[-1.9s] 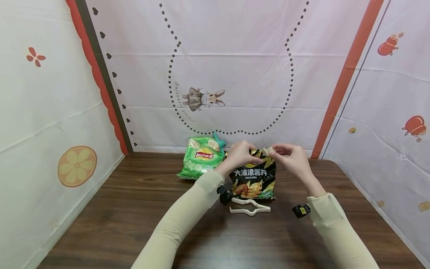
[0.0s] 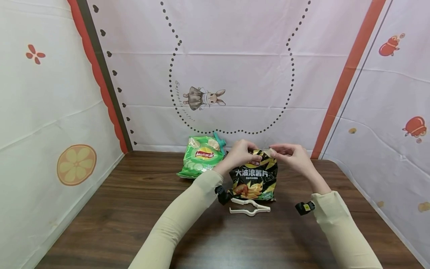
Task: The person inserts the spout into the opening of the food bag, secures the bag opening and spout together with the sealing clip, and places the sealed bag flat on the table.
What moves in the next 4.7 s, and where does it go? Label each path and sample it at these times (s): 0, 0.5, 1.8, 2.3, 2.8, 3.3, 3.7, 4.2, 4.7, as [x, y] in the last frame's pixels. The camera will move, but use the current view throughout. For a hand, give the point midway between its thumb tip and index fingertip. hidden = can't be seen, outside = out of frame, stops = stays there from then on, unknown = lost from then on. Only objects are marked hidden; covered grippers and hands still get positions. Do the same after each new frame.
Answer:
right hand: [269, 150] [268, 149] [268, 150] [268, 150] [268, 150] [268, 150] [279, 146] [276, 186] [266, 213]

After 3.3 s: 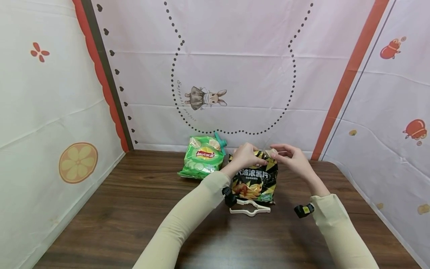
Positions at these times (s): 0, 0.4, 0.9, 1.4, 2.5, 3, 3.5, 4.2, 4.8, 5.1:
cream sealing clip: [251, 208] [251, 208] [251, 208] [251, 208] [250, 213] [251, 215] [255, 219] [287, 191] [291, 172] [286, 168]
right hand: [269, 150] [280, 147] [276, 186] [266, 213] [258, 217] [257, 221] [265, 221] [299, 201] [301, 183] [296, 179]

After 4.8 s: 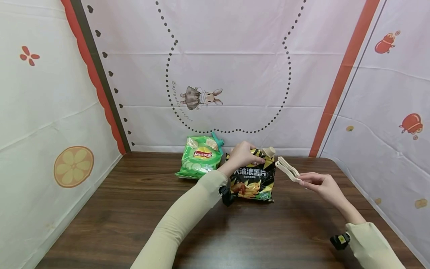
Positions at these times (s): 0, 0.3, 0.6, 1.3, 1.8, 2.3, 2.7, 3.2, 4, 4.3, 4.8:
cream sealing clip: [288, 170] [283, 166] [279, 164] [270, 156] [269, 156] [270, 156] [268, 155] [269, 157] [264, 153] stops
right hand: [298, 180] [294, 177] [289, 174] [279, 166] [278, 165] [281, 165] [278, 163] [279, 163] [273, 158] [269, 158] [266, 156]

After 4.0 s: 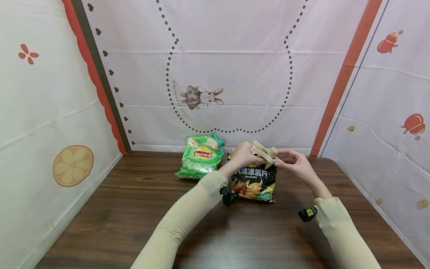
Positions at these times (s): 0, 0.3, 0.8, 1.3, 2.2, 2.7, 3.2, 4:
left hand: [260, 161] [261, 159] [260, 159] [260, 160] [260, 160] [260, 160] [259, 159] [253, 150]
right hand: [274, 158] [270, 158] [267, 156] [268, 154] [266, 155] [266, 155] stops

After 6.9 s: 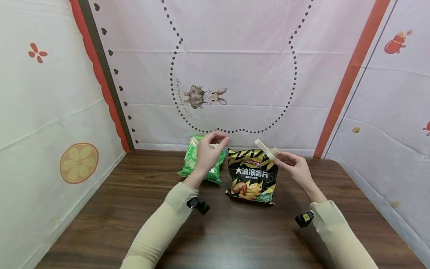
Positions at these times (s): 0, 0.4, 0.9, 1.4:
black and yellow chip bag: [253, 176] [253, 172] [252, 169] [251, 168]
beige plastic spout: [274, 152] [274, 147] [271, 145] [267, 146]
left hand: [226, 138] [183, 140] [174, 154] [164, 166]
right hand: [275, 158] [274, 154] [270, 151] [267, 152]

